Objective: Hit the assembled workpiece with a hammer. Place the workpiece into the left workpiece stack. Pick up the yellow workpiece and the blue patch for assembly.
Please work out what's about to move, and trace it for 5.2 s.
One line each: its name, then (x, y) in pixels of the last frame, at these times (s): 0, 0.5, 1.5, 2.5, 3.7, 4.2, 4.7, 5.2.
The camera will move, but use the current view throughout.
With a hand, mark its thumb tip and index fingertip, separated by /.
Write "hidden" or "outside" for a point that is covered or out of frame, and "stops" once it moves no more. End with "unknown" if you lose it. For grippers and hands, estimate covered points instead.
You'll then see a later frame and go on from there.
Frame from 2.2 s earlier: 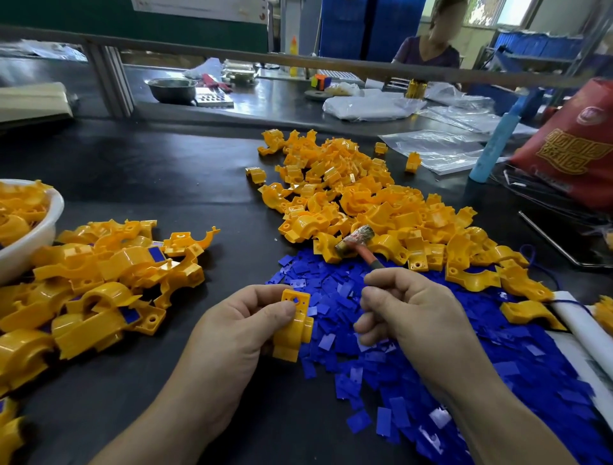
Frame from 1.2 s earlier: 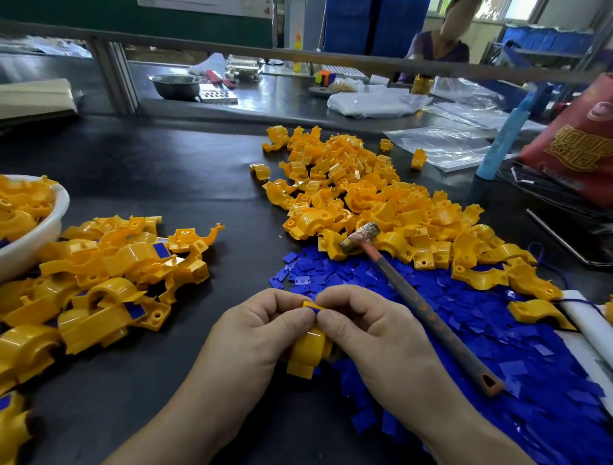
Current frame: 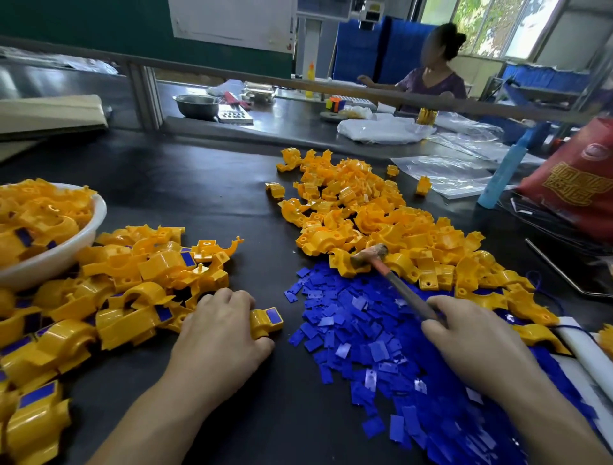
small hammer with grey and orange handle: (414, 300) (329, 344) (319, 355) hidden (481, 335) stops
yellow plastic clamp piece: (262, 322) (264, 319) (266, 318) hidden (173, 281) stops
yellow plastic clamp piece: hidden hidden hidden hidden (361, 260) (317, 322) (334, 324) (314, 314)
left hand: (276, 332)/(257, 292) (278, 326)/(264, 293) (280, 326)/(263, 298) (221, 252)/(238, 258) (281, 277)/(293, 289) (329, 327)/(332, 295) (335, 326)/(338, 304) (308, 304)/(311, 285)
right hand: (421, 313)/(417, 313) (349, 369)/(348, 319) (338, 365)/(332, 311) (412, 296)/(412, 266) (375, 264)/(368, 243) (343, 315)/(330, 304) (334, 330)/(332, 298) (327, 348)/(314, 312)

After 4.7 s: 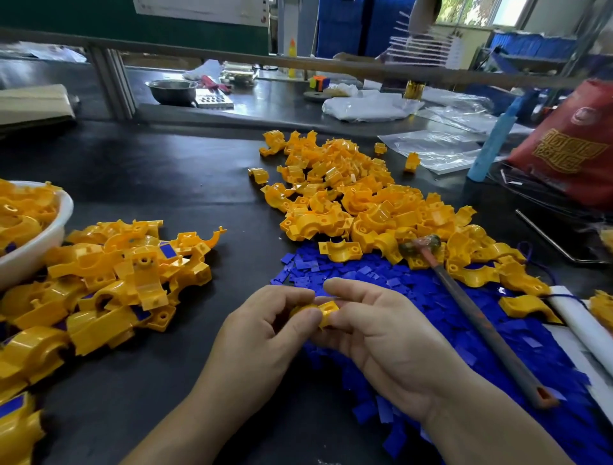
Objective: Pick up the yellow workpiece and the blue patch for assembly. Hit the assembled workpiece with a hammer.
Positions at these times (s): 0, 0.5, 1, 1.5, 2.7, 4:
small hammer with grey and orange handle: (473, 313) (473, 313) (473, 313) (473, 313) (473, 313) (392, 335)
yellow plastic clamp piece: (319, 312) (299, 302) (297, 315) (302, 313) (314, 339) (253, 309)
small blue plastic patch: hidden (321, 318) (331, 300) (326, 298) (315, 307) (267, 301)
left hand: (318, 314)/(323, 290) (291, 292)/(295, 273) (295, 309)/(306, 288) (302, 311)/(301, 294) (314, 316)/(323, 304) (271, 314)/(250, 285)
right hand: (320, 318)/(317, 284) (313, 336)/(300, 300) (334, 296)/(318, 291) (328, 300)/(326, 279) (318, 308)/(313, 303) (386, 359)/(372, 345)

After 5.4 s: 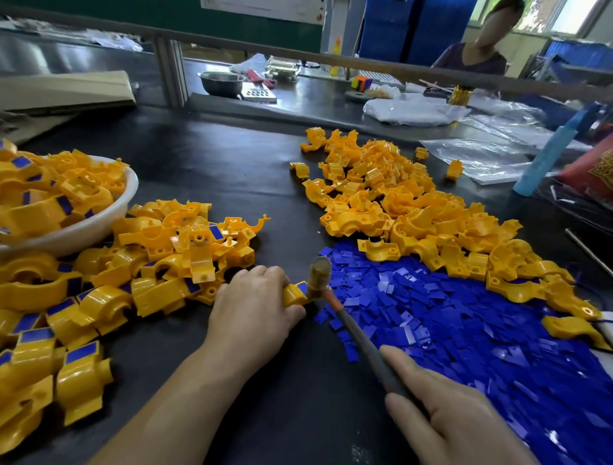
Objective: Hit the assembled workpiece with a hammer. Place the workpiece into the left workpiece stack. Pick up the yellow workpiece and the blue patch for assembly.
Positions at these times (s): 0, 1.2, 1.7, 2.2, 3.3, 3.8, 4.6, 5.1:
small hammer with grey and orange handle: (369, 351) (491, 339) stops
yellow plastic clamp piece: (294, 294) hidden (212, 262) stops
yellow plastic clamp piece: (514, 289) hidden (507, 268) (368, 343) (336, 299) (351, 317) (360, 331) (359, 335)
small blue plastic patch: hidden hidden hidden hidden (378, 288) (358, 292) (361, 299) (363, 306)
left hand: (307, 300)/(290, 277) (232, 211)/(278, 231) (301, 243)/(316, 260) (373, 326)/(377, 294) (342, 294)/(337, 284) (358, 297)/(359, 290) (362, 307)/(365, 304) (362, 310)/(363, 307)
right hand: (377, 374)/(375, 313) (472, 284)/(477, 243) (501, 261)/(485, 240) (371, 296)/(353, 277) (386, 279)/(376, 277) (362, 298)/(359, 286) (363, 303)/(357, 292) (361, 304)/(356, 295)

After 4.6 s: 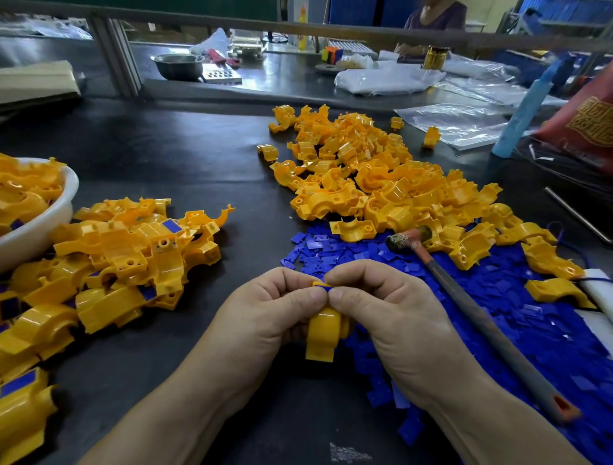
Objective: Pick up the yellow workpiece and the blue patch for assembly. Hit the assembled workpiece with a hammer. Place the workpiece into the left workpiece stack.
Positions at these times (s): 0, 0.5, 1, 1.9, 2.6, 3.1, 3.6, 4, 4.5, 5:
small hammer with grey and orange handle: (473, 314) (473, 314) (452, 289) (337, 320) (289, 324) (429, 288) (471, 319) stops
yellow plastic clamp piece: (325, 326) (323, 331) (272, 296) (270, 289) (274, 289) (135, 206) (209, 194) stops
yellow plastic clamp piece: (472, 247) (472, 247) (472, 247) (472, 247) (472, 247) (472, 247) (472, 239) (472, 233) (321, 301) (301, 270)
small blue plastic patch: (326, 290) (328, 296) (276, 290) (273, 284) (274, 284) hidden hidden hidden hidden hidden
left hand: (327, 299)/(332, 293) (326, 302)/(330, 297) (272, 269)/(264, 263) (278, 294)/(258, 263) (277, 294)/(257, 266) (79, 199)/(166, 206) (153, 203)/(219, 218) (239, 228)/(259, 239) (310, 278)/(324, 281) (294, 273)/(283, 235)
right hand: (328, 293)/(320, 282) (327, 295)/(318, 286) (431, 300)/(443, 269) (355, 327)/(345, 291) (316, 324)/(300, 286) (437, 296)/(433, 248) (426, 250)/(432, 222) (459, 233)/(446, 220) (333, 290)/(326, 272) (354, 315)/(336, 283)

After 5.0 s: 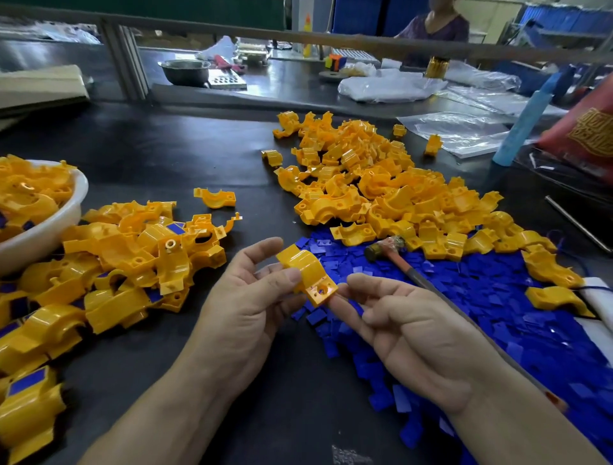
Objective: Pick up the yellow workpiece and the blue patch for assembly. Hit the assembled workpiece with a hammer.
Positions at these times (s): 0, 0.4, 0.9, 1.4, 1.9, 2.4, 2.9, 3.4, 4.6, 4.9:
small hammer with grey and orange handle: (436, 292) (436, 292) (436, 292) (436, 292) (436, 292) (436, 292) (436, 292) (436, 292) (459, 288) (367, 321)
yellow plastic clamp piece: (307, 274) (315, 285) (310, 284) (315, 290) (322, 294) (320, 332) (324, 329) (332, 335) (261, 294) (263, 293)
small blue plastic patch: hidden (359, 284) (356, 283) (353, 289) (350, 295) (343, 318) (335, 304) (337, 307) (270, 289) (274, 287)
left hand: (299, 277)/(288, 240) (307, 280)/(304, 252) (307, 296)/(304, 259) (309, 290)/(310, 268) (320, 293)/(313, 271) (344, 308)/(345, 293) (325, 299)/(336, 296) (326, 294)/(337, 291) (271, 302)/(252, 269) (278, 300)/(257, 271)
right hand: (357, 319)/(340, 288) (363, 274)/(347, 281) (355, 284)/(347, 275) (349, 292)/(343, 281) (352, 290)/(343, 275) (338, 312)/(337, 298) (345, 301)/(332, 297) (342, 305)/(332, 294) (436, 294)/(440, 278) (359, 338)/(353, 310)

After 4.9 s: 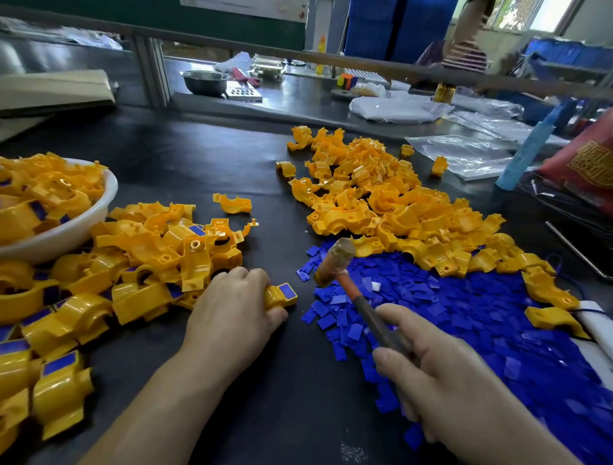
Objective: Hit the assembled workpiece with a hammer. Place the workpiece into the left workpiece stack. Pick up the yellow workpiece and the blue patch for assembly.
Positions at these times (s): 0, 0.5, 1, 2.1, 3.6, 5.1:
small hammer with grey and orange handle: (378, 326) (347, 324) (366, 299) (457, 334) stops
yellow plastic clamp piece: (277, 296) (277, 295) (277, 295) (252, 229) stops
yellow plastic clamp piece: hidden hidden hidden (424, 248) (313, 269) (291, 266)
left hand: (291, 303)/(271, 275) (290, 300)/(271, 274) (291, 301)/(268, 273) (232, 250)/(242, 239) (331, 276)/(326, 277) (310, 272)/(306, 280)
right hand: (372, 340)/(369, 313) (343, 331)/(330, 285) (361, 314)/(347, 296) (421, 263)/(414, 229) (371, 312)/(378, 285) (265, 364)/(274, 368)

